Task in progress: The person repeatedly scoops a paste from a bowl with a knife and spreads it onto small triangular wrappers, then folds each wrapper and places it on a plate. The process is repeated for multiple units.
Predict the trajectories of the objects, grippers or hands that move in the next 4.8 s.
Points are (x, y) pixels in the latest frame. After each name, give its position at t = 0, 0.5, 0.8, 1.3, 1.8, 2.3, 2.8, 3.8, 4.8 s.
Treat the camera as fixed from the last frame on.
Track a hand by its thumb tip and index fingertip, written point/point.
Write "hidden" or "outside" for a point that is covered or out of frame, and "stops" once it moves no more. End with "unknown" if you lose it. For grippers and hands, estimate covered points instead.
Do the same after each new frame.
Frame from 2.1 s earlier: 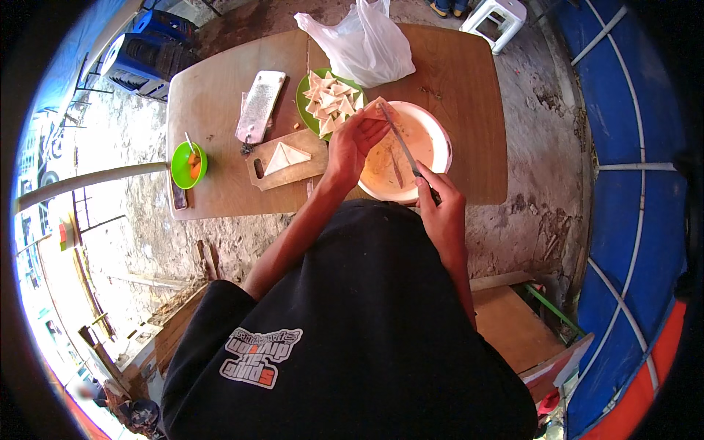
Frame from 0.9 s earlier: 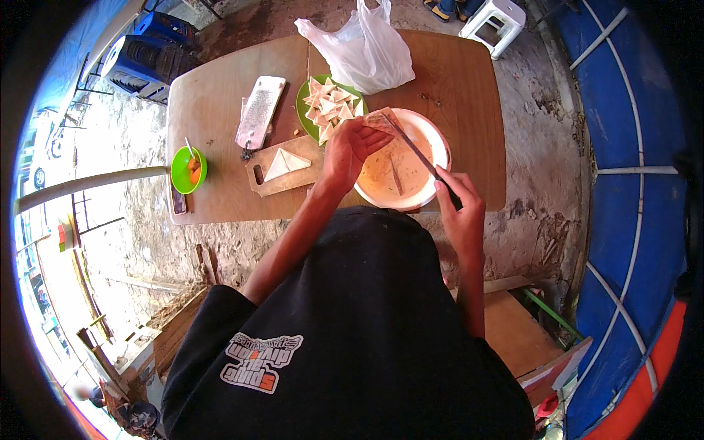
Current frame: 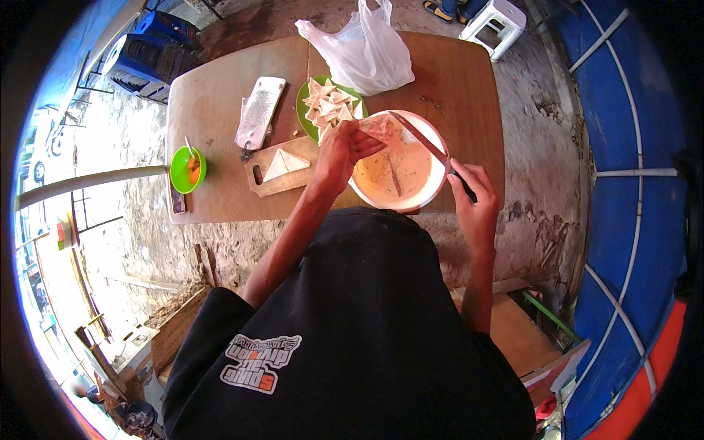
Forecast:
black-handled knife: (436, 153) (429, 162) (438, 166) (429, 162) (431, 165) (431, 157) (429, 156) (436, 168) (410, 164)
thin triangular wrapper: (378, 129) (372, 117) (364, 114) (367, 113) (374, 118) (373, 113) (378, 119) (370, 116) (338, 135)
left hand: (352, 121)/(369, 125) (346, 115)/(360, 121) (337, 113)/(349, 118) (341, 116)/(356, 119) (344, 115)/(367, 116) (344, 113)/(364, 115) (353, 119)/(364, 123) (340, 115)/(364, 113) (309, 132)/(329, 130)
right hand: (455, 178)/(455, 162) (446, 186)/(447, 168) (457, 190)/(458, 172) (448, 186)/(450, 170) (449, 184)/(445, 170) (452, 184)/(450, 169) (446, 184)/(445, 167) (452, 194)/(452, 178) (409, 166)/(413, 153)

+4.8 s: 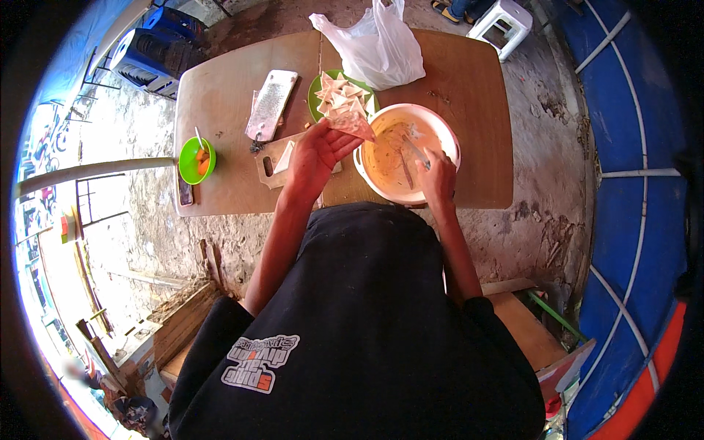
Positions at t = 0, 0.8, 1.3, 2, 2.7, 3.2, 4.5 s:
black-handled knife: (421, 157) (426, 165) (430, 170) stops
thin triangular wrapper: (352, 124) (373, 154) (377, 154) (385, 147) (381, 145) (369, 143) hidden
left hand: (324, 120)/(343, 120) (355, 129)/(379, 141) (366, 123)/(390, 159) (369, 142)/(399, 141) (371, 146)/(374, 147) (329, 143)/(338, 147) (296, 166)/(288, 159)
right hand: (420, 159)/(424, 147) (391, 169)/(391, 159) (392, 158)/(393, 152) (387, 165)/(391, 139) (390, 156)/(392, 145) (369, 153)/(370, 146) (377, 178)/(382, 189)

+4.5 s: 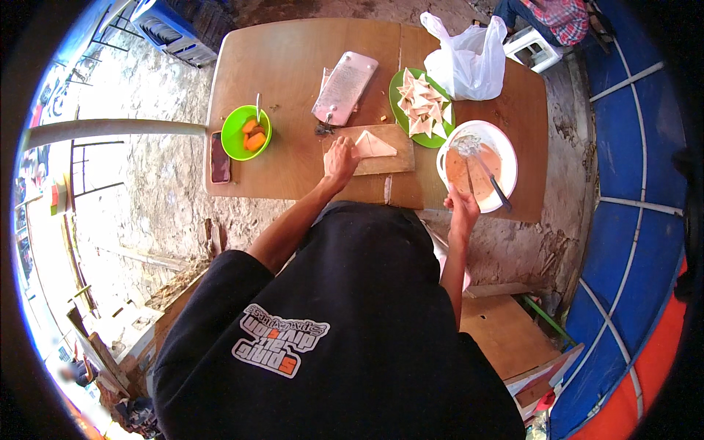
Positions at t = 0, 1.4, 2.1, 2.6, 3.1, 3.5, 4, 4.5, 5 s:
black-handled knife: (492, 179) (483, 168) (496, 172) stops
thin triangular wrapper: (373, 145) (373, 145) (377, 145) (416, 138) (496, 153) (494, 147) stops
left hand: (359, 156)/(351, 148) (355, 151)/(339, 141) (355, 153)/(349, 144) (394, 132)/(398, 129) (464, 135)/(475, 139) (460, 131)/(473, 131) (462, 128)/(475, 126) (457, 122)/(474, 125) (458, 122)/(476, 129)
right hand: (453, 185)/(454, 195) (482, 173)/(483, 180) (495, 186)/(493, 188) (500, 198)/(498, 189) (496, 194)/(497, 176) (505, 201)/(508, 180) (503, 198)/(501, 180) (497, 199)/(497, 180) (496, 197)/(496, 178)

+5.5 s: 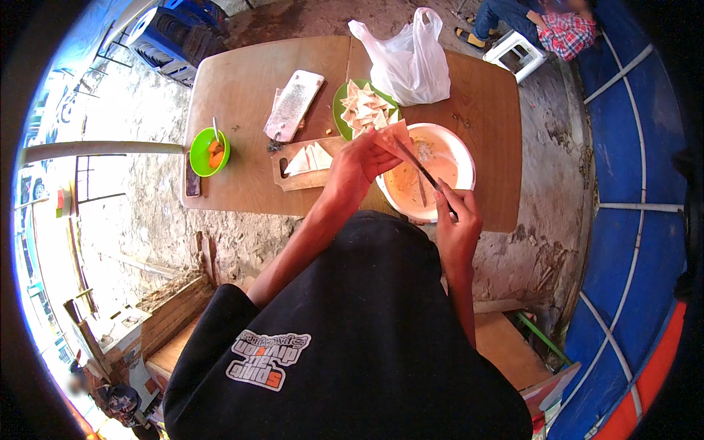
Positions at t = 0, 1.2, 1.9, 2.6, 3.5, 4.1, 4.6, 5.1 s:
black-handled knife: (427, 176) (429, 167) (434, 174) (438, 182) (424, 192) (416, 191) (418, 186) (402, 200)
thin triangular wrapper: (395, 139) (388, 141) (378, 131) (370, 136) (367, 140) (366, 142) (360, 145) (348, 148)
left hand: (369, 128)/(394, 133) (360, 131)/(385, 133) (348, 120)/(374, 118) (339, 125)/(364, 123) unknown
right hand: (441, 194)/(443, 179) (440, 186)/(442, 169) (445, 198)/(446, 178) (445, 193)/(445, 188) (427, 195)/(424, 193) (425, 193)/(420, 190) (415, 196)/(415, 193) (404, 196)/(399, 191)

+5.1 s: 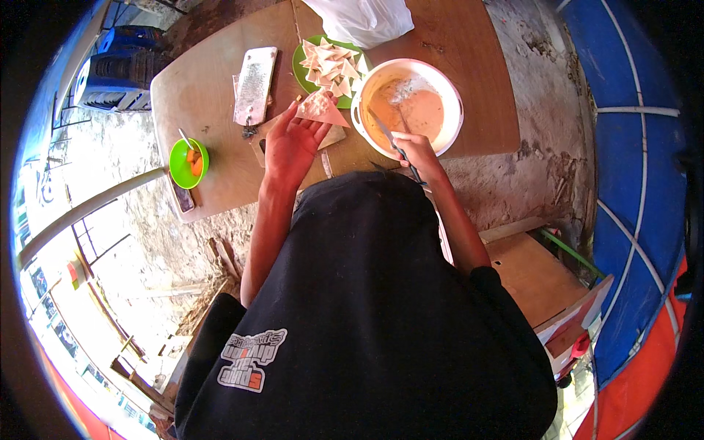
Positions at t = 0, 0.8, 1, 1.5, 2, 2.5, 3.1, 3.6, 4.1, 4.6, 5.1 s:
black-handled knife: (395, 144) (385, 140) (386, 141) (395, 134) (362, 115) (369, 112) (352, 115) (367, 108) (360, 100) (371, 110) (365, 102)
thin triangular wrapper: (320, 109) (310, 105) (310, 107) (310, 97) (297, 89) (291, 84) (299, 83) (304, 86) (303, 86) (300, 82) (309, 83)
left hand: (293, 104)/(316, 95) (285, 101)/(307, 92) (286, 102)/(307, 93) (292, 108)/(309, 88) (280, 101)/(300, 77) (272, 95)/(291, 71) (271, 90)/(297, 73) (274, 92)/(301, 78) (273, 95)/(299, 79) (271, 91)/(297, 76) (274, 86)/(304, 71)
right hand: (396, 140)/(389, 136) (389, 143)/(389, 143) (387, 143)/(388, 138) (400, 141)/(397, 127) (388, 139)/(375, 119) (398, 140)/(382, 116) (376, 139)/(360, 116) (390, 128)/(375, 105) (385, 123)/(372, 102) (402, 135)/(388, 113) (394, 124)/(380, 106)

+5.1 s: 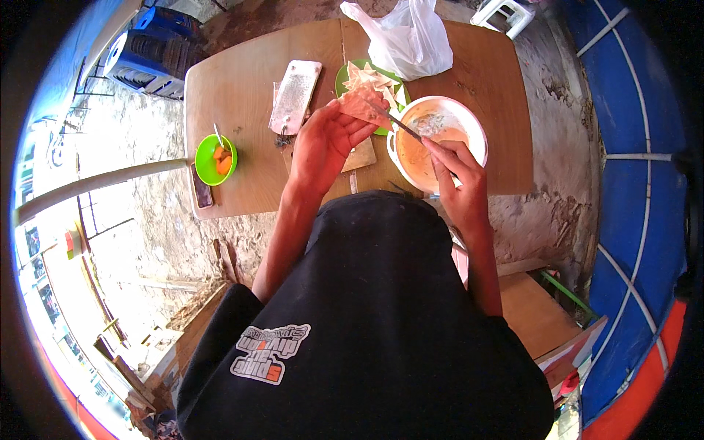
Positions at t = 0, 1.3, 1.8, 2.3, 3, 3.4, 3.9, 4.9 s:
black-handled knife: (415, 134) (443, 143) (461, 155) (445, 147) hidden hidden hidden hidden
thin triangular wrapper: (365, 107) (402, 97) (388, 98) (365, 125) (393, 151) (393, 145) (397, 146) (397, 136)
left hand: (333, 103)/(361, 94) (381, 101)/(408, 86) (363, 100)/(381, 86) (340, 124)/(354, 119) (364, 127)/(386, 133) (363, 129)/(392, 141) (385, 150)/(397, 151) (380, 142)/(385, 120)
right hand: (437, 159)/(428, 140) (452, 168)/(452, 152) (469, 172)/(469, 162) (438, 154)/(448, 150) (403, 161)/(413, 118) (399, 162)/(403, 131) (395, 160)/(400, 129) (407, 149)/(407, 137)

